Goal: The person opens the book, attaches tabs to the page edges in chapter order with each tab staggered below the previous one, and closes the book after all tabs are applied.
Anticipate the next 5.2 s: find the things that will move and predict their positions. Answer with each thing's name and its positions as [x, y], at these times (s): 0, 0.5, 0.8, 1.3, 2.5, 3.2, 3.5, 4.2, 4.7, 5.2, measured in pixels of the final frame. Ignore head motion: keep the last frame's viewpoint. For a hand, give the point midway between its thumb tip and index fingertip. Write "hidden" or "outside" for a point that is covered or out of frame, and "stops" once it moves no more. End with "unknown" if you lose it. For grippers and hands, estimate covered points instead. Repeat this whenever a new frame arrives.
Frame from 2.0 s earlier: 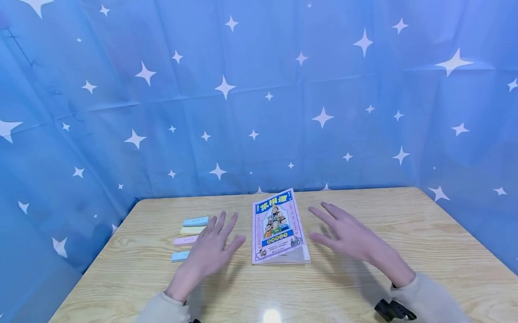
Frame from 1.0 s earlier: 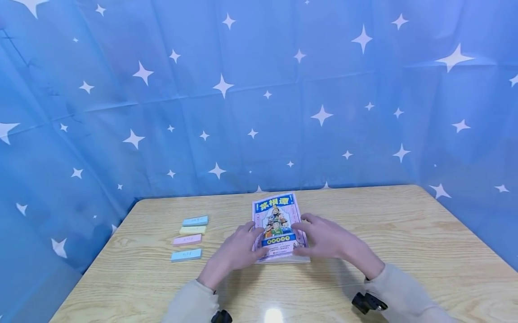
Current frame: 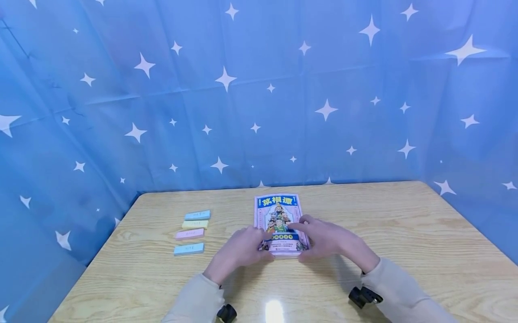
paperback book with illustrated cover: [280, 224] [280, 225] [280, 225] [281, 224] [280, 224] [280, 223] [280, 223] [283, 222] [293, 224] [295, 224]
left hand: [281, 246] [281, 251] [280, 254] [280, 250] [276, 247] [277, 245] [275, 246] [281, 247] [293, 238] [294, 232]
right hand: [300, 242] [301, 242] [302, 242] [303, 237] [302, 233] [300, 228] [298, 223] [303, 205] [303, 203] [299, 205]

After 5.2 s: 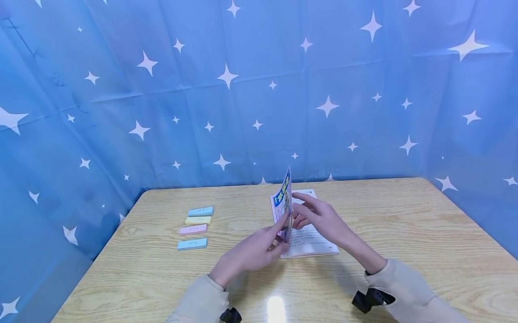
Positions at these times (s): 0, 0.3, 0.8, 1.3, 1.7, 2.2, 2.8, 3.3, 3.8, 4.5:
paperback book with illustrated cover: [296, 220] [292, 220] [288, 221] [284, 220] [283, 220] [280, 222] stops
left hand: [296, 228] [291, 213] [281, 203] [270, 206] [263, 210] [258, 220] [258, 229] [261, 235] stops
right hand: [300, 201] [295, 205] [283, 219] [281, 233] [281, 240] [281, 248] [283, 250] [283, 254] [283, 243] [280, 222]

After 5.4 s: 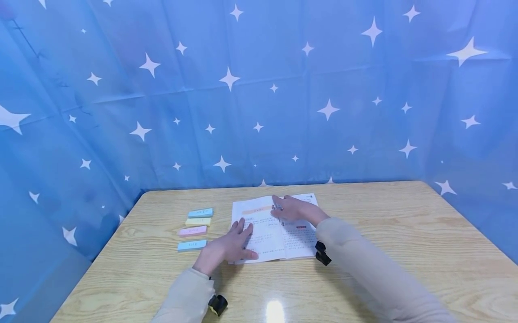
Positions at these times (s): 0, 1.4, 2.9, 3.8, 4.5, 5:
right hand: [279, 203] [279, 217] [299, 267] [287, 246] [284, 238] [284, 239]

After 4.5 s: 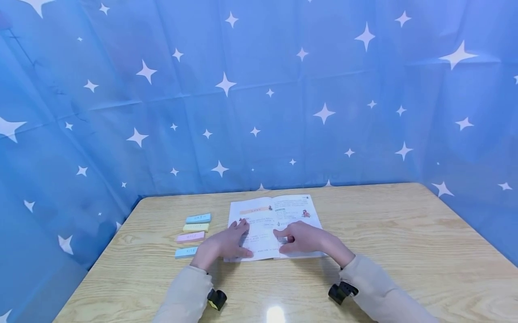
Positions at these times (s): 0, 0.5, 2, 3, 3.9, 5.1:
blue sticky tab pad: [198, 218] [198, 218] [198, 219] [200, 214] [231, 200] [261, 217]
left hand: [258, 238] [233, 213] [197, 221] [201, 216] [231, 206] [263, 220]
right hand: [282, 242] [282, 243] [282, 243] [284, 239] [291, 210] [280, 214]

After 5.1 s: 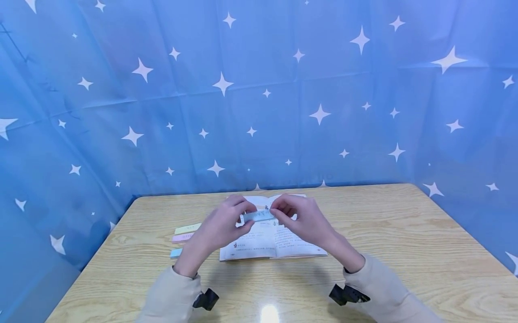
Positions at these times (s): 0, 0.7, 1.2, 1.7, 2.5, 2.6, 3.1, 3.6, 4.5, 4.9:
blue sticky tab pad: [258, 216] [260, 207] [277, 204] [299, 205] [331, 215] [335, 217] [346, 228] [359, 226] stops
single blue sticky tab with writing: [261, 214] [274, 197] [291, 178] [309, 169] [340, 157] [342, 157] [346, 157] [351, 156] [335, 164] [325, 172]
left hand: [260, 219] [260, 213] [276, 210] [299, 211] [329, 217] [334, 219] [344, 229] [355, 225] [329, 216] [313, 215]
right hand: [277, 214] [293, 194] [314, 178] [331, 169] [363, 159] [365, 158] [370, 157] [375, 156] [357, 164] [345, 171]

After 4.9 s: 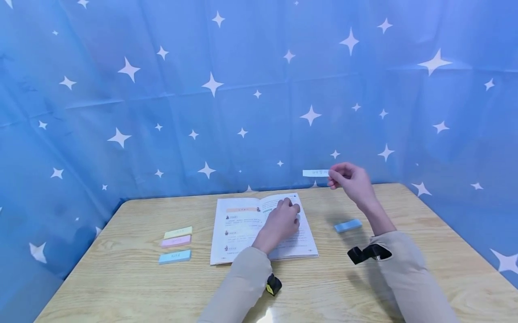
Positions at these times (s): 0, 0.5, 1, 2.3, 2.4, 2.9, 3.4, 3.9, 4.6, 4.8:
single blue sticky tab with writing: [316, 173] [308, 184] [307, 195] [309, 202] [310, 202] [308, 204] stops
right hand: [335, 171] [326, 183] [325, 191] [324, 200] [326, 198] [316, 196] [313, 205] [313, 204] [308, 203] [306, 203]

